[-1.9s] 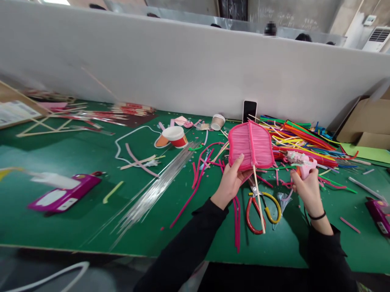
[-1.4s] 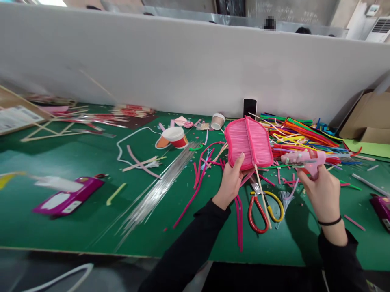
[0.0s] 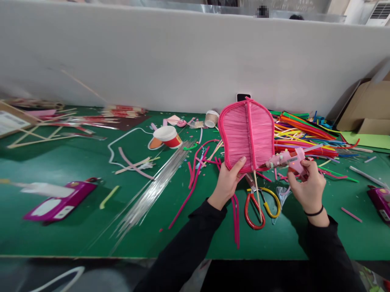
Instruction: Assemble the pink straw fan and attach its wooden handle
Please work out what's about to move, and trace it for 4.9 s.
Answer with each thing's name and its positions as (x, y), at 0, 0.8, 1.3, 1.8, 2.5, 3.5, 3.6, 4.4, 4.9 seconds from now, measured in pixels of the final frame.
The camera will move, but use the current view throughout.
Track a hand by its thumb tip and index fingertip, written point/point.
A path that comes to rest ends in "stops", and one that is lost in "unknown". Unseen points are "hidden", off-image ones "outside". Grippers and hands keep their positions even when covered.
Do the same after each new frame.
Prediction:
pink straw fan with wooden handle: (248, 136) (249, 136) (249, 137) (248, 137) (249, 136) (245, 141) (240, 142) (261, 160) (265, 161)
pink hot glue gun: (289, 159) (292, 160) (293, 160) (295, 159) (298, 159) (322, 154) (320, 155) (334, 161) (293, 150)
left hand: (246, 157)/(241, 148) (246, 157)/(241, 149) (246, 157)/(242, 151) (246, 157)/(242, 153) (246, 158)/(242, 153) (251, 164)/(244, 151) (250, 164)/(243, 149) (244, 153)/(244, 151) (254, 161)/(253, 157)
right hand: (291, 170)/(298, 164) (295, 170)/(301, 166) (295, 171)/(301, 165) (298, 170)/(303, 165) (304, 168)/(307, 165) (300, 160)/(312, 170) (294, 164)/(302, 170) (322, 172)/(326, 179) (282, 162)/(302, 161)

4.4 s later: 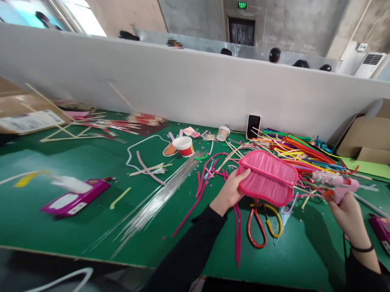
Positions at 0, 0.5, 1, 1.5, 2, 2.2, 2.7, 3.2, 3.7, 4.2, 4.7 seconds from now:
pink straw fan with wooden handle: (267, 177) (271, 178) (272, 180) (273, 182) (272, 182) (273, 183) (271, 185) stops
pink hot glue gun: (335, 183) (297, 170) (290, 173) (287, 175) (288, 172) (287, 173) (284, 174) (285, 174) (285, 174) (287, 173) (290, 172)
left hand: (252, 169)/(252, 167) (261, 177)/(260, 173) (264, 180)/(264, 174) (266, 182)/(266, 175) (266, 182)/(265, 176) (255, 176)/(265, 177) (257, 175)/(260, 175) (260, 178)/(264, 177) (257, 177)/(258, 179) stops
right hand: (323, 193)/(328, 201) (286, 180)/(305, 181) (288, 182)/(299, 181) (285, 183)/(295, 182) (286, 183)/(296, 181) (286, 183)/(295, 181) (284, 184)/(293, 182) (285, 184)/(294, 182) (286, 185)/(293, 181) (287, 184)/(295, 181) (289, 182)/(297, 181)

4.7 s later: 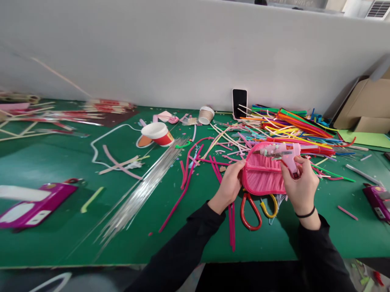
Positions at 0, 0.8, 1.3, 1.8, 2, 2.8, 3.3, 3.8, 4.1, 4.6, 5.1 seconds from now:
pink straw fan with wooden handle: (264, 170) (266, 170) (267, 170) (268, 169) (269, 168) (273, 171) stops
pink hot glue gun: (283, 152) (290, 150) (293, 149) (299, 152) (309, 161) (285, 172) (287, 171) (290, 170) (293, 172) (295, 172) (299, 172)
left hand: (247, 161)/(249, 165) (247, 162)/(247, 166) (247, 161)/(248, 165) (247, 161)/(248, 164) (245, 161)/(246, 163) (251, 165)/(253, 170) (251, 166)/(253, 173) (251, 166)/(251, 172) stops
right hand: (282, 164)/(292, 161) (288, 161)/(297, 160) (291, 160)/(300, 159) (295, 161)/(307, 163) (297, 165)/(305, 165) (286, 172)/(288, 176) (288, 171)/(290, 176) (291, 171)/(295, 178) (294, 172)/(299, 179) (296, 174)/(301, 180) (300, 174)/(304, 181)

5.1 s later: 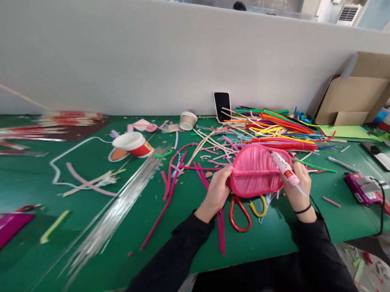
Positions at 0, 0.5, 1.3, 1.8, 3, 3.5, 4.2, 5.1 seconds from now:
pink straw fan with wooden handle: (259, 171) (258, 168) (258, 190) (257, 199) (248, 202) stops
pink hot glue gun: (285, 169) (308, 162) (286, 159) (282, 162) (266, 169) (271, 168) (277, 163) (282, 161)
left hand: (234, 168)/(236, 172) (230, 163)/(232, 165) (240, 163)/(250, 166) (244, 171)/(246, 174) stops
right hand: (285, 170)/(289, 177) (296, 162)/(303, 166) (277, 167)/(293, 167) (278, 172)/(287, 168) (268, 180)/(274, 173) (273, 177)/(278, 172) (277, 173)/(283, 169) (282, 171)/(290, 170)

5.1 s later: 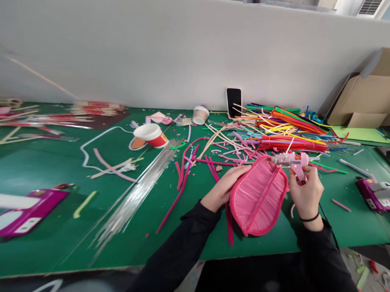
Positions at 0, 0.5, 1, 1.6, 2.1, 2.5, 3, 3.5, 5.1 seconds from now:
pink straw fan with wooden handle: (259, 197) (259, 197) (259, 197) (260, 197) (260, 197) (258, 200) (248, 209) (247, 198) (253, 203)
pink hot glue gun: (292, 161) (291, 162) (291, 161) (295, 161) (297, 162) (316, 164) (341, 192) (339, 206) (337, 208)
left hand: (254, 167)/(256, 169) (254, 167)/(255, 170) (253, 167)/(255, 169) (253, 167)/(256, 169) (253, 166)/(254, 170) (251, 163)/(254, 167) (245, 158)/(249, 171) (236, 153)/(246, 161) (128, 80)/(130, 84)
right hand: (292, 171)/(300, 170) (286, 171)/(298, 171) (287, 172)/(297, 171) (292, 170)/(301, 171) (297, 173)/(304, 173) (302, 169)/(314, 170) (349, 202)/(347, 190) (320, 184)/(319, 170) (283, 139)/(279, 131)

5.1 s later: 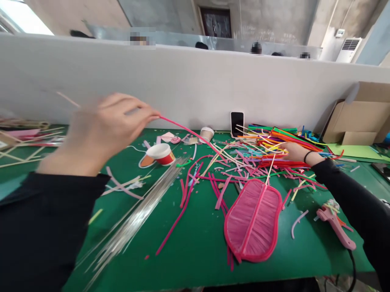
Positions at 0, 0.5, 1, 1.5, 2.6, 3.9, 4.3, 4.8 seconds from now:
pink straw fan with wooden handle: (253, 220) (253, 220) (254, 219) hidden (265, 133) (262, 137) (261, 136) (265, 138)
long pink pipe cleaner: (194, 134) (263, 139) (346, 215) (340, 209) (287, 177) (285, 184) stops
left hand: (158, 114)/(157, 116) (225, 112)/(226, 110) (271, 168)/(272, 168) unknown
right hand: (282, 155)/(278, 149) (252, 158)/(242, 150) (341, 193)/(325, 181) (340, 192)/(324, 187) (288, 181)/(284, 178) (282, 187)/(271, 179) (283, 187)/(271, 179) (288, 184)/(274, 179)

